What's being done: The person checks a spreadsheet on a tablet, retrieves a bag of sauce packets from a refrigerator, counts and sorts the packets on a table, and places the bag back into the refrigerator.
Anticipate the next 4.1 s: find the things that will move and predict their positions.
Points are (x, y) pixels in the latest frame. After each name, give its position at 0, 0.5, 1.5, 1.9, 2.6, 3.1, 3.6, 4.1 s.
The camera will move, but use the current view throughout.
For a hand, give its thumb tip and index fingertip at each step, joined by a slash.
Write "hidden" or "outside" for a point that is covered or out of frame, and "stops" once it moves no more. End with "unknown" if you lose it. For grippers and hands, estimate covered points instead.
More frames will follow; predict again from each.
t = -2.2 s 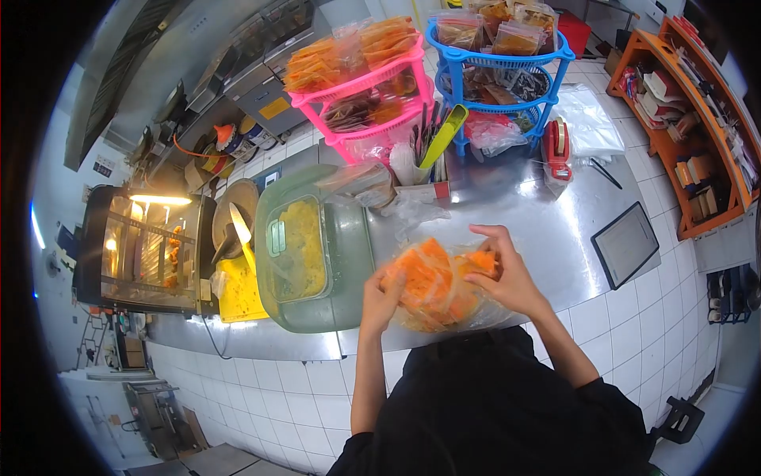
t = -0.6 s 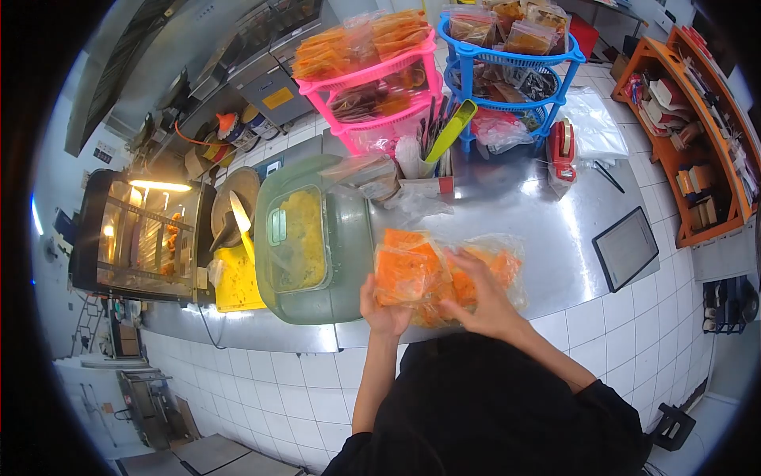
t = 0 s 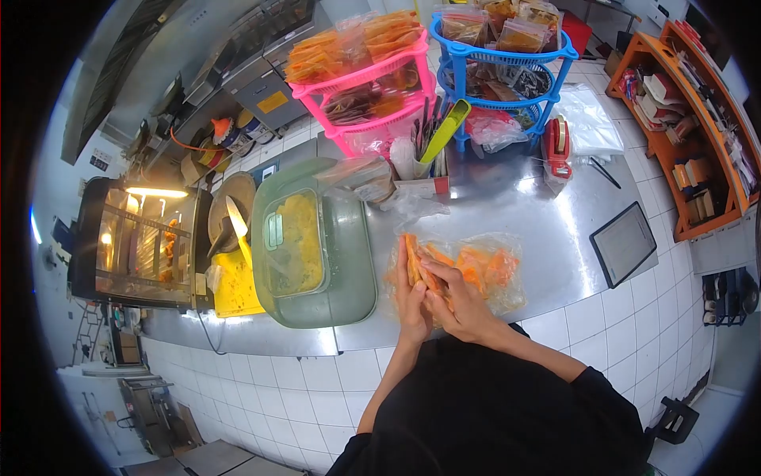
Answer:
stack of orange sauce packets: (417, 269) (396, 267) (417, 284) (419, 283) (427, 291) (403, 283) (398, 275) (408, 274)
left hand: (419, 281)/(402, 242) (366, 284)/(392, 251) (401, 299)/(412, 261) (404, 297)/(415, 261) (412, 303)/(419, 267) (377, 301)/(387, 263) (384, 281)/(379, 251) (400, 266)/(403, 250)
right hand: (432, 295)/(428, 263) (474, 268)/(473, 238) (464, 303)/(439, 290) (449, 313)/(429, 289) (461, 295)/(440, 272) (479, 291)/(462, 274) (409, 309)/(408, 264) (413, 306)/(420, 261)

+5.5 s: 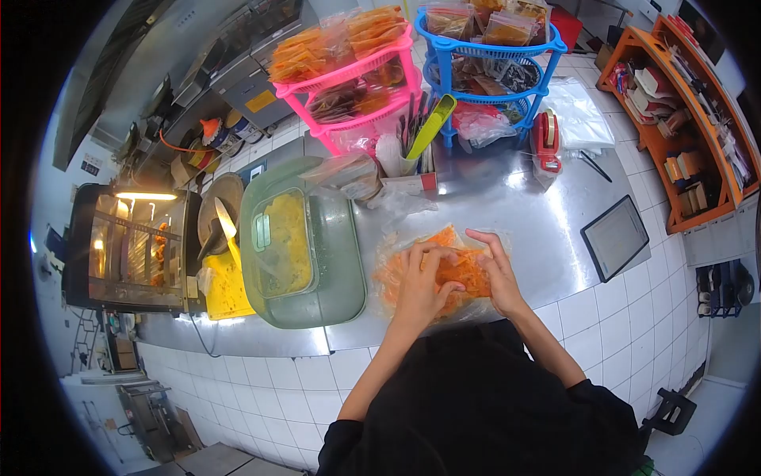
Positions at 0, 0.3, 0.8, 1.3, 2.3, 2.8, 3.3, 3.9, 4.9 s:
clear plastic bag of orange sauce packets: (447, 281) (447, 281) (447, 281) (438, 275) (487, 298) (485, 297) (516, 300) (565, 341) hidden
stack of orange sauce packets: (459, 271) (452, 270) (460, 255) hidden hidden hidden hidden hidden hidden
left hand: (460, 284)/(454, 254) (445, 286)/(447, 267) (424, 263)/(403, 243) (378, 273)/(375, 268) (443, 215)/(446, 203) (459, 237)/(460, 224) (452, 322)/(464, 304) (460, 311)/(458, 308) outside
right hand: (480, 256)/(471, 234) (476, 275)/(467, 242) (484, 259)/(475, 217) (484, 279)/(477, 247) (511, 305)/(532, 284) (509, 291)/(527, 274) (525, 297)/(530, 276) (544, 340)/(549, 325) outside

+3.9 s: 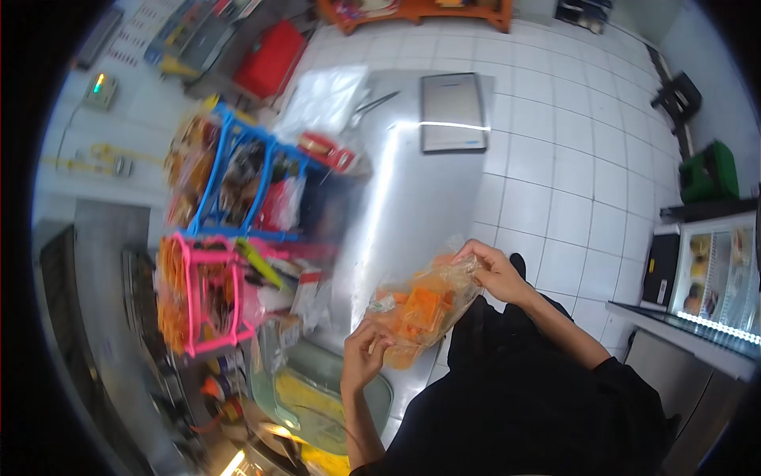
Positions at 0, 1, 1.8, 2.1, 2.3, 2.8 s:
clear plastic bag of orange sauce packets: (421, 309) (742, 261) hidden hidden hidden hidden
left hand: (392, 339)/(389, 340) (740, 241)/(741, 240) unknown
right hand: (474, 272)/(458, 264) (745, 283)/(749, 277) unknown

